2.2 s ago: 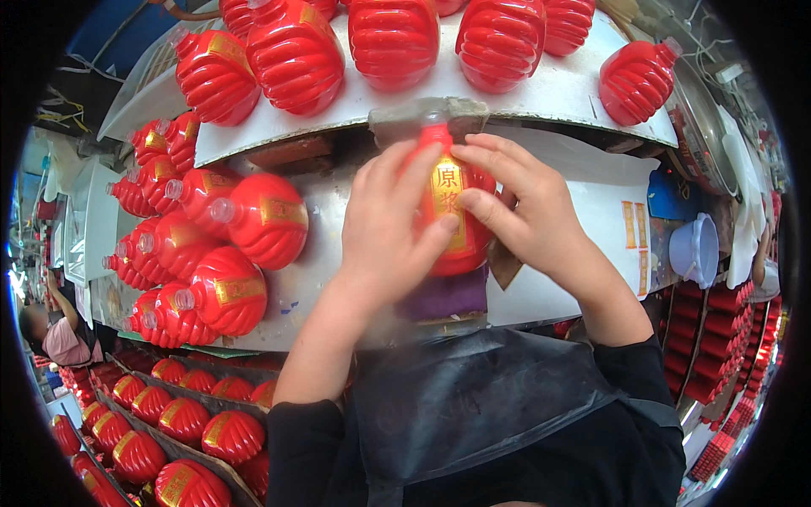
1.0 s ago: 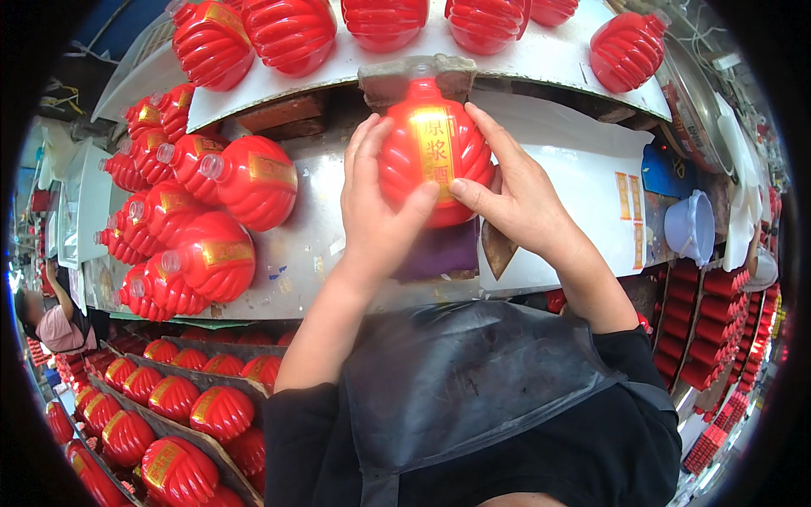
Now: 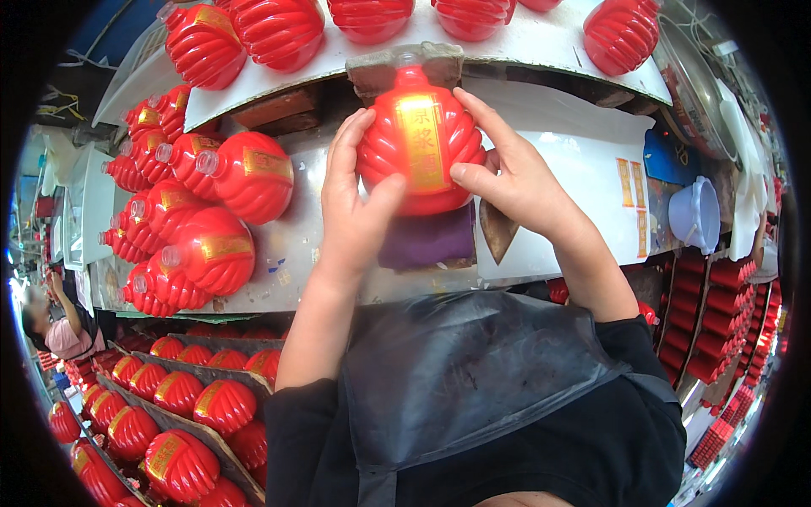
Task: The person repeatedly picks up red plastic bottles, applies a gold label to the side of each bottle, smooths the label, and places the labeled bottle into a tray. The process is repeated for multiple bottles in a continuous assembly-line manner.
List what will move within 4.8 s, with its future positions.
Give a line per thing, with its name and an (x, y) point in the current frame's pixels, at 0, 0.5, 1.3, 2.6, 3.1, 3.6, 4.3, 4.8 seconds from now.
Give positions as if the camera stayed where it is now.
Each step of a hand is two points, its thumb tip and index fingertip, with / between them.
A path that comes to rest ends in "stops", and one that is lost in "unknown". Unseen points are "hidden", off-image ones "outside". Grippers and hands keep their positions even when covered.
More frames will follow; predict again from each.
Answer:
red ribbed bottle with gold label: (419, 147) (420, 146) (420, 146) (423, 150) (421, 175) (407, 192) (399, 143) (398, 138)
brown flat scraper: (497, 231) (492, 232) (472, 129) (450, 67) (439, 94) (418, 142) (517, 215) (552, 247)
right hand: (455, 170)/(461, 103) (450, 173)/(461, 98) (471, 125)/(457, 93) (446, 68)/(438, 40) (454, 109)/(453, 69) (434, 148)/(429, 107) (448, 234)/(441, 220) (560, 190)/(548, 179)

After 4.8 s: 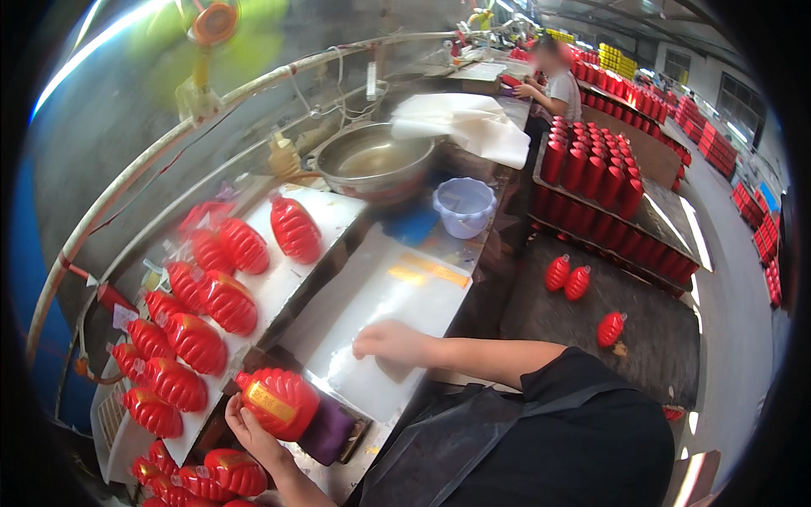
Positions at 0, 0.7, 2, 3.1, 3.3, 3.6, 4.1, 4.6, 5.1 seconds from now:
brown flat scraper: (394, 368) (452, 215) (368, 357) (352, 402) (351, 401) (351, 399) (345, 407) stops
left hand: (238, 409)/(234, 395) (240, 415)/(234, 403) (254, 417)/(244, 402) (283, 420)/(255, 405) (273, 421)/(255, 404) (274, 422)/(255, 405) (291, 411)/(257, 404) (290, 413)/(257, 404) (283, 407)/(256, 403)
right hand: (355, 346)/(353, 345) (444, 172)/(488, 139) (327, 335)/(323, 287) (303, 399)/(293, 358) (303, 396)/(290, 356) (304, 395)/(289, 357) (300, 404)/(279, 357) (302, 405)/(284, 358) (298, 399)/(284, 358)

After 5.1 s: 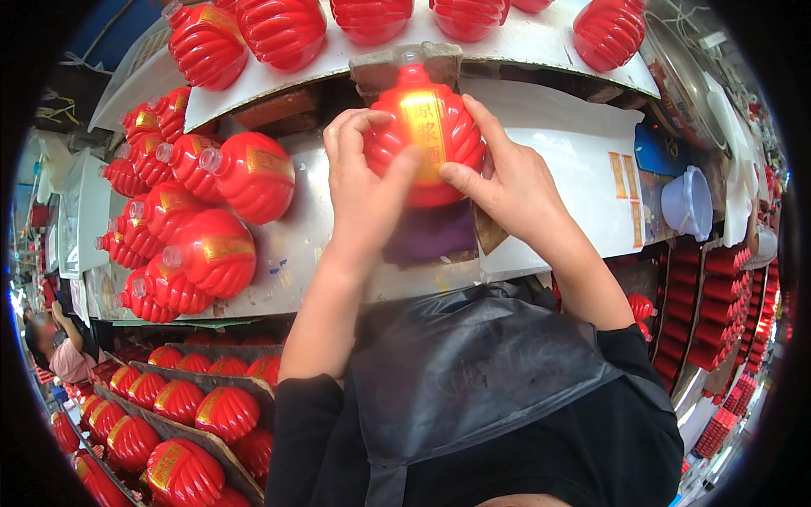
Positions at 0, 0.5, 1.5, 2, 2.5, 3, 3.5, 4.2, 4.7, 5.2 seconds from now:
red ribbed bottle with gold label: (422, 139) (423, 140) (423, 140) (424, 139) (423, 139) (424, 139) (423, 140) (425, 153) (424, 154) (432, 171)
brown flat scraper: (489, 229) (497, 226) (490, 229) (488, 231) (500, 224) (491, 227) (504, 209) (416, 104) (424, 121) (435, 128)
left hand: (418, 154)/(381, 117) (418, 175)/(384, 119) (415, 167)/(384, 120) (423, 172)/(385, 121) (426, 173)/(375, 119) (415, 167)/(372, 117) (412, 174)/(364, 122) (429, 140)/(382, 74) (435, 148)/(385, 69) (446, 165)/(406, 81)
right hand: (449, 166)/(470, 103) (457, 166)/(470, 106) (449, 170)/(471, 104) (441, 177)/(472, 105) (467, 157)/(470, 106) (453, 166)/(471, 105) (473, 139)/(473, 104) (423, 94)/(405, 65) (432, 121)/(415, 95) (454, 127)/(437, 85)

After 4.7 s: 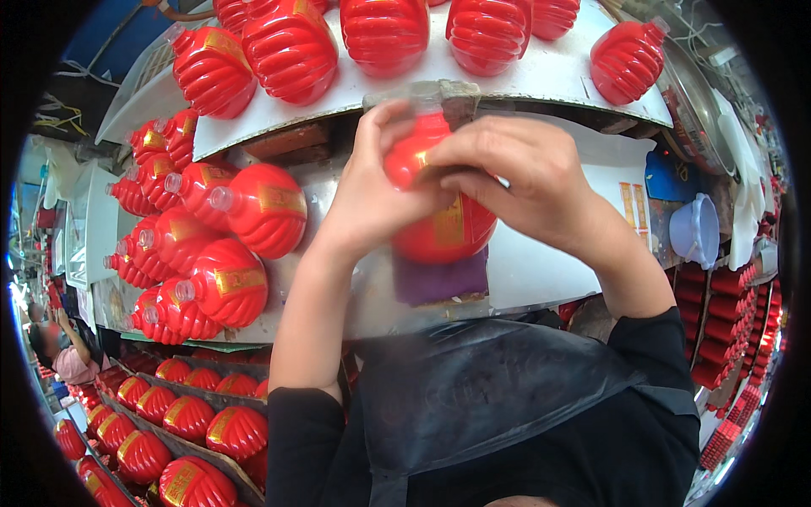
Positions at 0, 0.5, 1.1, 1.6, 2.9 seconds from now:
red ribbed bottle with gold label: (438, 196) (446, 218) (433, 198) (418, 196) (499, 232)
brown flat scraper: (441, 174) (452, 182) (432, 284) hidden (514, 274)
left hand: (450, 192)/(400, 104) (461, 215)/(422, 121) (411, 156)/(403, 111) (385, 146)/(390, 126) (459, 191)/(444, 159)
right hand: (449, 171)/(433, 148) (471, 179)/(456, 139) (463, 286)/(455, 277) (446, 261)/(440, 238) (536, 289)/(534, 286)

